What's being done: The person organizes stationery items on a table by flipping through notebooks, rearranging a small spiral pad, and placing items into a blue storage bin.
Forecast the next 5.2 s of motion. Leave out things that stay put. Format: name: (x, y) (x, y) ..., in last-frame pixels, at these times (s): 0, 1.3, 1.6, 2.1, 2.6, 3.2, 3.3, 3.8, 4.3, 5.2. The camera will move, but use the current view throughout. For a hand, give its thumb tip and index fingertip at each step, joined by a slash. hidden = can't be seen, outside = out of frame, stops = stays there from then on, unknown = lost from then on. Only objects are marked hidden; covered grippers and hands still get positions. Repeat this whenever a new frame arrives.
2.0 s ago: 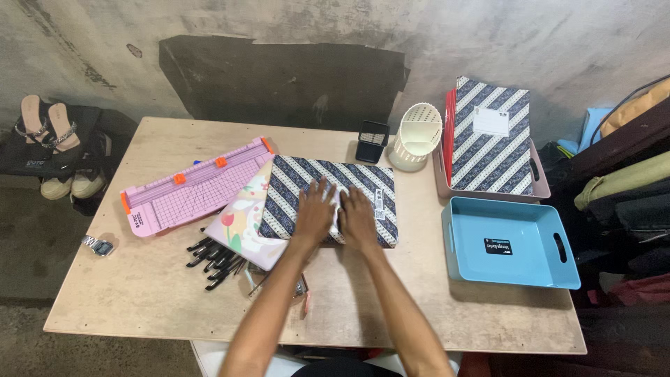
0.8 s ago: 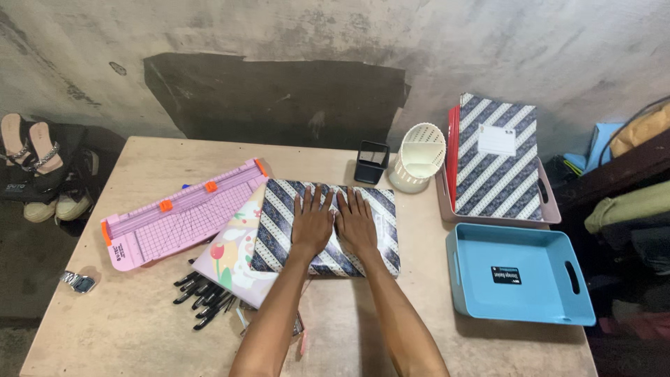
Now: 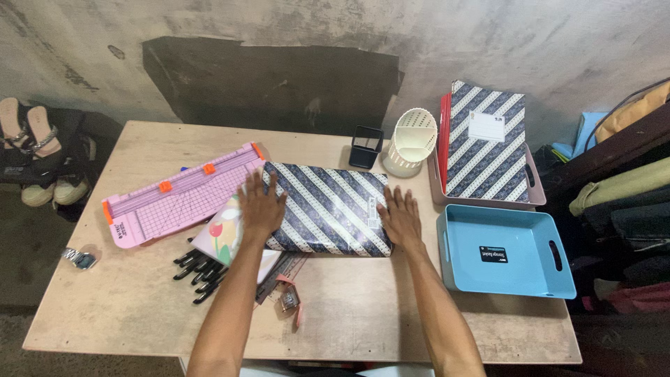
navy and white striped book: (326, 209) (326, 209) (326, 209) (326, 209) (322, 210) (326, 209) (327, 209) (327, 208) (330, 211) (345, 172)
left hand: (287, 191)/(273, 171) (281, 193)/(262, 174) (322, 194)/(320, 175) (327, 198)/(321, 177) (285, 200)/(253, 186) (291, 204)/(269, 206) (292, 204)/(268, 204) (291, 204)/(266, 201) (293, 202)/(261, 194) (280, 166)/(282, 156)
right hand: (379, 205)/(387, 187) (369, 207)/(379, 190) (326, 196)/(326, 177) (331, 197)/(333, 179) (381, 214)/(388, 212) (378, 213)/(386, 213) (377, 212)/(384, 217) (369, 212)/(386, 215) (371, 215)/(387, 217) (411, 182)/(412, 174)

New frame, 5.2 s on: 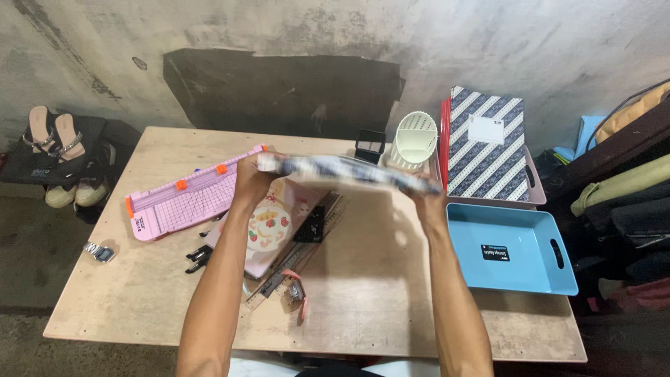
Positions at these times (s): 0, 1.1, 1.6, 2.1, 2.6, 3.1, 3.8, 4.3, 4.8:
navy and white striped book: (345, 173) (329, 215) (330, 211) (324, 212) (325, 210) (322, 209) (322, 209) (325, 210) (327, 212)
left hand: (285, 168)/(286, 159) (260, 209)/(273, 196) (286, 208)/(275, 189) (342, 219)/(334, 197) (332, 212)/(327, 193) (318, 204)/(314, 181) (313, 186)/(300, 167) (283, 204)/(261, 206) (282, 208)/(257, 203)
right hand: (409, 184)/(410, 176) (400, 214)/(385, 209) (384, 217)/(379, 199) (378, 218)/(378, 198) (341, 221)/(343, 203) (355, 213)/(359, 198) (367, 195)/(379, 178) (373, 198)/(385, 199) (377, 206)/(378, 207)

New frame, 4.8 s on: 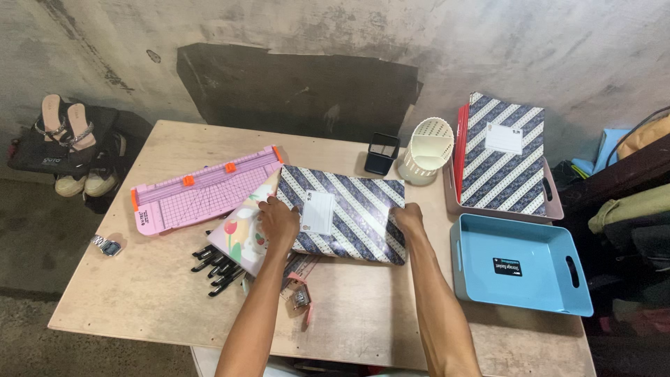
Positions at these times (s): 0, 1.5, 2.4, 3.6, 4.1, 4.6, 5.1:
navy and white striped book: (341, 215) (364, 162) (500, 100) (503, 139) (506, 139) (511, 138) (493, 152)
left hand: (296, 209)/(271, 202) (346, 201)/(324, 184) (465, 136)/(454, 105) (481, 146)/(464, 119) (480, 150)/(460, 117) (486, 157)/(477, 145) (331, 136)/(330, 129)
right hand: (392, 211)/(392, 212) (418, 195)/(425, 179) (533, 181)/(544, 155) (515, 194)/(529, 184) (517, 197)/(529, 177) (514, 191)/(518, 180) (398, 152)/(394, 145)

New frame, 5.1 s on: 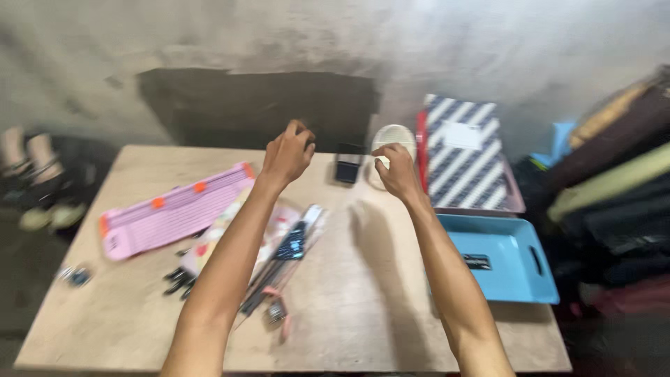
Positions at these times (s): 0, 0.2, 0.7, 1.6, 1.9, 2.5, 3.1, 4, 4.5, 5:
pastel cartoon notebook: (262, 237) (262, 237) (267, 238) (333, 203) (333, 201) (337, 202) (333, 203) (339, 219) (337, 233) (332, 231)
left hand: (313, 148)/(312, 141) (247, 180)/(241, 168) (255, 233)/(234, 214) (325, 201)/(305, 183) (348, 205)/(314, 178) (308, 195)/(330, 197) (303, 197)/(324, 199) (317, 215)/(317, 199) (296, 226)/(283, 206) (346, 240)/(345, 219)
right hand: (377, 161)/(373, 154) (315, 185)/(313, 176) (294, 224)/(300, 199) (364, 189)/(351, 188) (350, 186)/(339, 188) (365, 191)/(355, 185) (361, 191)/(348, 187) (370, 198)/(364, 199) (388, 233)/(393, 214) (346, 240)/(351, 219)

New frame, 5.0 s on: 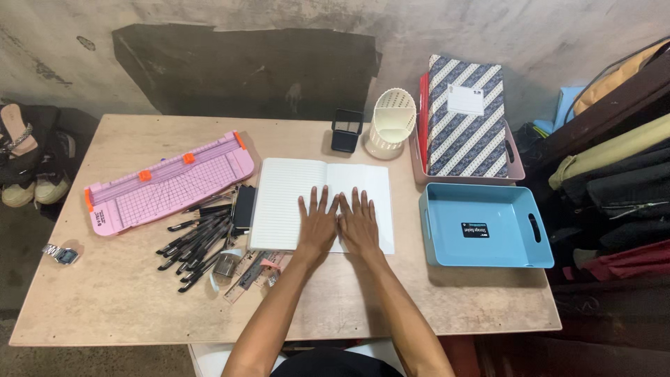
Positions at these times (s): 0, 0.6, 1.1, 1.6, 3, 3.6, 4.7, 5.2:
pastel cartoon notebook: (323, 206) (328, 209) (324, 210) (329, 209) (295, 193) (337, 194) (336, 206) (341, 191)
left hand: (338, 215)/(337, 193) (309, 195)/(293, 175) (304, 185)/(293, 167) (289, 197)/(274, 178) (282, 203)/(266, 187) (320, 188)/(326, 184) (338, 216)/(331, 191) (309, 196)/(281, 186)
right hand: (339, 215)/(343, 194) (357, 198)/(373, 178) (341, 190)/(348, 168) (381, 197)/(395, 184) (318, 190)/(323, 179) (351, 186)/(354, 175) (357, 197)/(375, 180) (370, 198)/(367, 192)

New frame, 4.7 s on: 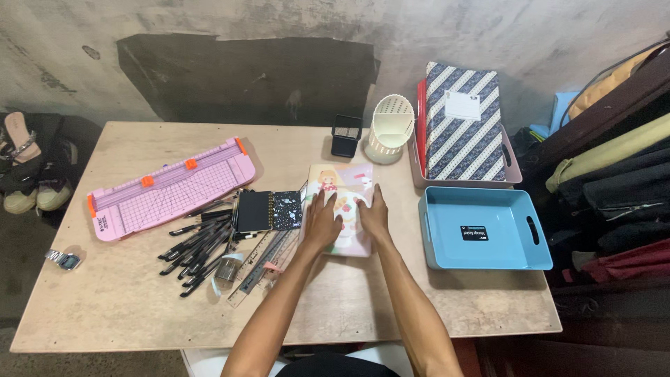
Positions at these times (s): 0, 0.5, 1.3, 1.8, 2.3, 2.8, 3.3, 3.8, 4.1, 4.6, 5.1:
pastel cartoon notebook: (339, 209) (344, 194) (336, 211) (330, 213) (330, 213) (330, 213) (330, 213) (330, 213) (330, 213) (331, 215) (332, 199)
left hand: (341, 218)/(333, 194) (312, 199)/(284, 189) (305, 204)/(291, 177) (326, 214)/(316, 193) (303, 208)/(290, 187) (331, 203)/(328, 183) (304, 203)/(290, 183) (324, 209)/(321, 189) (319, 210)/(306, 189) (333, 218)/(326, 173) (322, 178)/(316, 165)
right hand: (359, 200)/(378, 183) (372, 201)/(369, 195) (377, 213)/(384, 198) (337, 217)/(342, 196) (363, 214)/(380, 194) (332, 204)/(337, 185) (356, 207)/(369, 186) (327, 211)/(328, 191) (354, 216)/(367, 196) (361, 219)/(386, 197) (373, 199)/(393, 192)

